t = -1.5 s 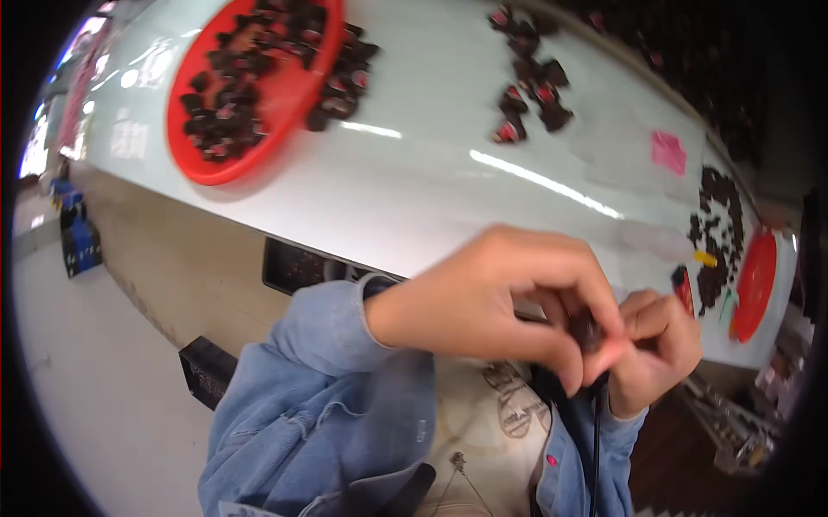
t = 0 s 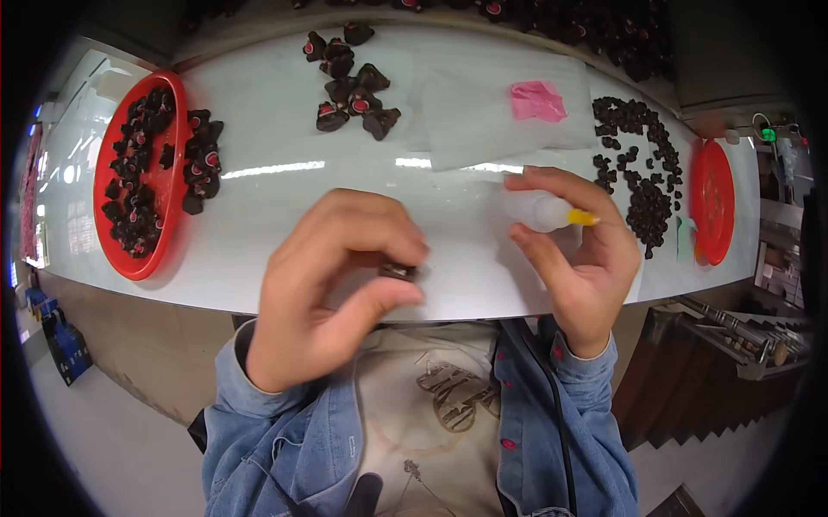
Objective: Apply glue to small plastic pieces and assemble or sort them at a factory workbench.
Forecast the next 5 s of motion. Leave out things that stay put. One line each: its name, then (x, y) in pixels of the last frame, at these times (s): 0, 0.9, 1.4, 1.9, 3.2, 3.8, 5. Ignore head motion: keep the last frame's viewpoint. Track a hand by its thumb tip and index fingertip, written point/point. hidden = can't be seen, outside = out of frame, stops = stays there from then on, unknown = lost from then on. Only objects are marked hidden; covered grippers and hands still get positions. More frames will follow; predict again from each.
translucent glue bottle with yellow nozzle: (543, 211) (595, 266) (617, 219) (536, 206) stops
dark brown plastic figurine: (399, 270) (461, 264) (465, 260) (453, 265) (488, 284) hidden hidden
left hand: (401, 276)/(398, 261) (455, 275)/(461, 235) (460, 275)/(461, 235) (462, 285)/(448, 233) (470, 295)/(474, 243) (464, 323)/(478, 304) (334, 155)/(340, 120)
right hand: (522, 232)/(549, 170) (690, 328)/(659, 190) (651, 279)/(661, 199) (654, 216)/(654, 191) (461, 318)/(511, 331) (497, 304)/(544, 318) outside

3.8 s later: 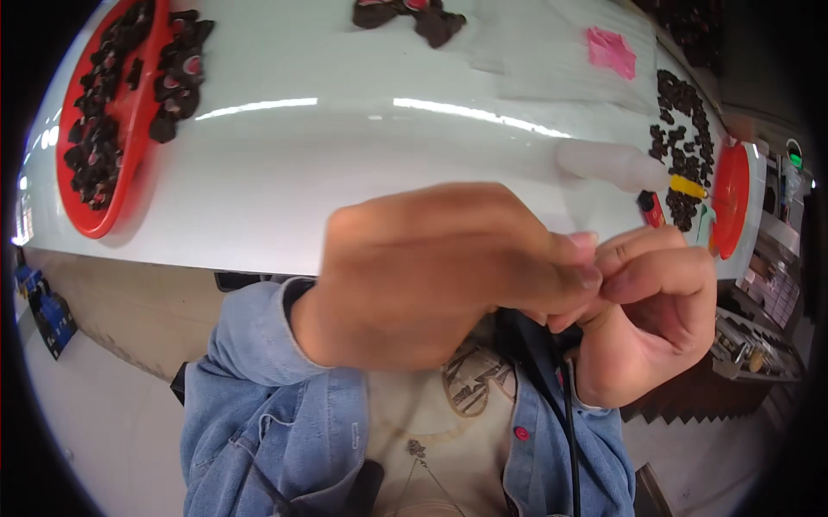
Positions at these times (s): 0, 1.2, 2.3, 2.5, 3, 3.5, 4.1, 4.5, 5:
translucent glue bottle with yellow nozzle: (618, 167) (618, 167) (715, 233) (754, 266) (713, 265) (741, 228) (621, 185) stops
dark brown plastic figurine: (373, 13) hidden (546, 226) (553, 218) (550, 219) (556, 213) (564, 227) stops
left hand: (541, 302)/(566, 282) (378, 68)/(396, 23) (547, 264)/(563, 199) (549, 259)/(565, 188) (537, 244)/(552, 185) (542, 238)/(556, 176) (566, 247)/(537, 187) unknown
right hand: (575, 282)/(628, 306) outside (704, 267)/(708, 176) (748, 371)/(763, 221) (741, 358)/(743, 206) (751, 289)/(758, 198) (693, 181)/(698, 150) (696, 179)/(697, 160) (734, 222)/(738, 201)

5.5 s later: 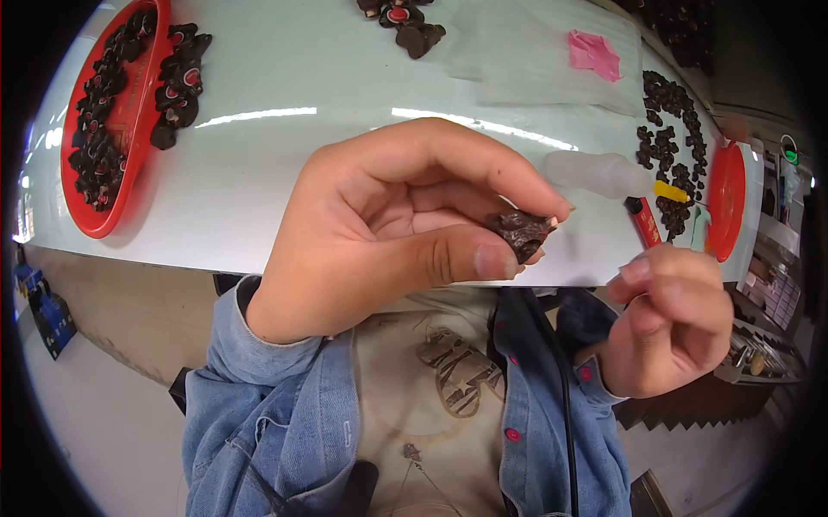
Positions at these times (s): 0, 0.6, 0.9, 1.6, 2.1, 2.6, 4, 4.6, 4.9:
translucent glue bottle with yellow nozzle: (604, 174) (604, 174) (604, 174) (604, 174) (604, 174) (604, 174) (695, 238) (668, 247) (656, 283)
dark brown plastic figurine: (523, 233) (530, 255) (526, 251) (191, 153) hidden hidden hidden hidden hidden
dark brown plastic figurine: (383, 1) (383, 1) (383, 1) (383, 1) (383, 1) (383, 1) (490, 272) (502, 238) (501, 236)
left hand: (526, 261)/(519, 191) (520, 293)/(534, 208) (522, 277)/(535, 226) (228, 188)/(194, 110) (92, 120)/(85, 108) (119, 91)/(127, 54) (506, 317)/(519, 265) (500, 251)/(496, 215) (484, 241)/(498, 205)
right hand: (637, 301)/(662, 272) (550, 285)/(599, 268) (534, 271)/(555, 274) (533, 307)/(572, 279) (519, 277)/(551, 260) (539, 272)/(567, 260) (671, 309)/(662, 204) (712, 367)/(705, 209) (681, 394)/(710, 238)

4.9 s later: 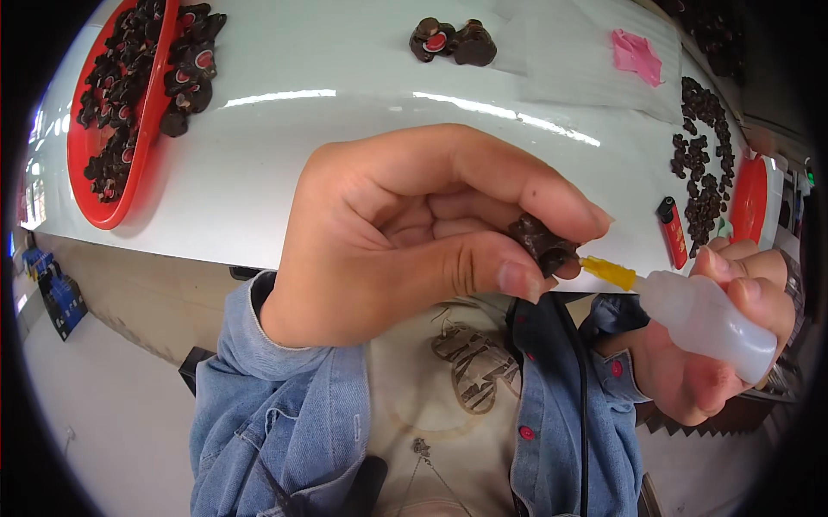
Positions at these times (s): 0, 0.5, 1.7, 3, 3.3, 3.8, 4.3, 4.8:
translucent glue bottle with yellow nozzle: (701, 319) (698, 235) (638, 195) stops
dark brown plastic figurine: (543, 244) (554, 238) (553, 251) (554, 249) (552, 263) (547, 287) (552, 294) (557, 300)
left hand: (526, 250)/(548, 215) (560, 250)/(552, 206) (578, 271)/(540, 207) (572, 273)/(548, 215) (571, 277)/(549, 223) (551, 303)/(546, 239) (533, 304)/(567, 287) (533, 332)/(571, 252)
right hand: (698, 416)/(744, 265) (682, 255)/(715, 197) (731, 191)/(729, 166) (730, 218)/(733, 209) (744, 302)/(743, 276) (517, 329)/(586, 303) (576, 292)/(609, 293) (573, 302)/(602, 286)

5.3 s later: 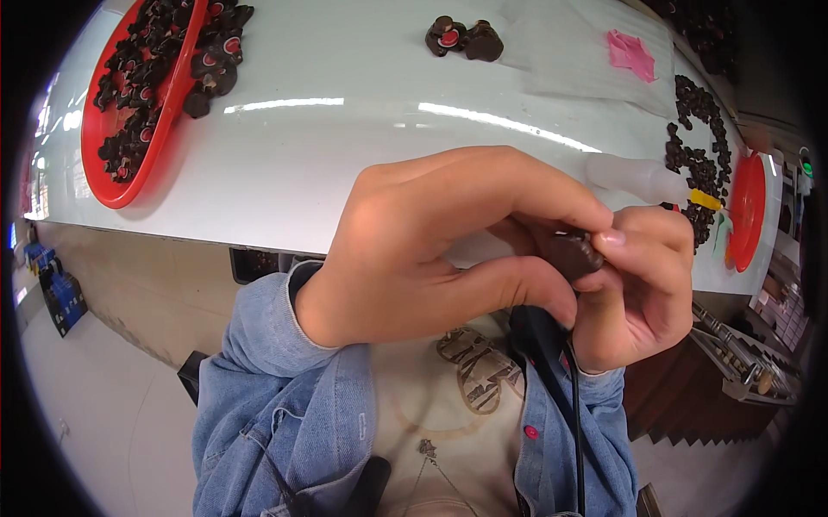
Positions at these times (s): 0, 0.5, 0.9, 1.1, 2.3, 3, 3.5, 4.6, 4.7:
translucent glue bottle with yellow nozzle: (640, 178) (640, 178) (640, 178) (640, 178) (640, 178) (706, 175) (725, 191) (710, 248) (725, 257)
dark brown plastic figurine: (446, 36) (446, 36) (446, 36) (446, 36) (421, 110) (568, 175) (465, 42) stops
dark brown plastic figurine: (483, 43) (483, 43) (483, 43) (483, 43) (483, 43) (483, 43) (556, 162) (566, 194) (566, 193)
left hand: (561, 303)/(585, 208) (507, 228)/(530, 201) (134, 114)/(134, 82) (123, 115)/(113, 87) (452, 151)/(467, 76) (567, 207)/(591, 173) (555, 187)/(573, 143) (564, 220)/(572, 163) (567, 222)/(574, 163)
right hand: (547, 263)/(601, 231) (578, 256)/(603, 254) (592, 273)/(611, 257) (579, 263)/(609, 259) (676, 221)/(702, 198) (712, 207)/(714, 149) (740, 229)/(720, 161) (707, 348)/(732, 230) (724, 349)/(741, 232)

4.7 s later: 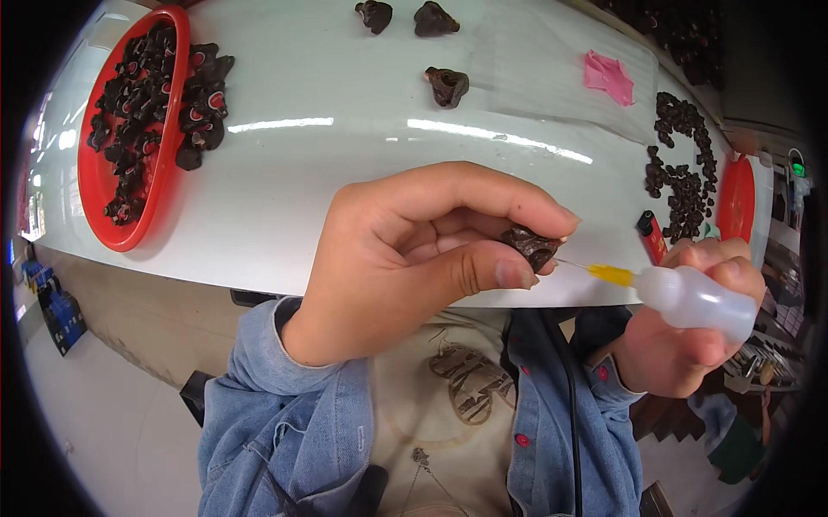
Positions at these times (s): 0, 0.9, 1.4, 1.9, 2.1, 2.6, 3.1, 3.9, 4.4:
translucent glue bottle with yellow nozzle: (692, 300) (617, 213) stops
dark brown plastic figurine: (532, 246) (525, 252) (521, 255) (546, 272) (545, 282) (360, 178) (230, 118) hidden hidden
dark brown plastic figurine: outside outside outside outside outside outside outside (335, 12) (321, 33)
right hand: (692, 382)/(717, 264) (692, 206)/(695, 183) (704, 207)/(710, 195) (623, 294)/(649, 272) (549, 301)/(578, 289) (563, 283)/(587, 296) (543, 322)/(584, 283) (556, 284)/(582, 274) (568, 289)/(587, 285)

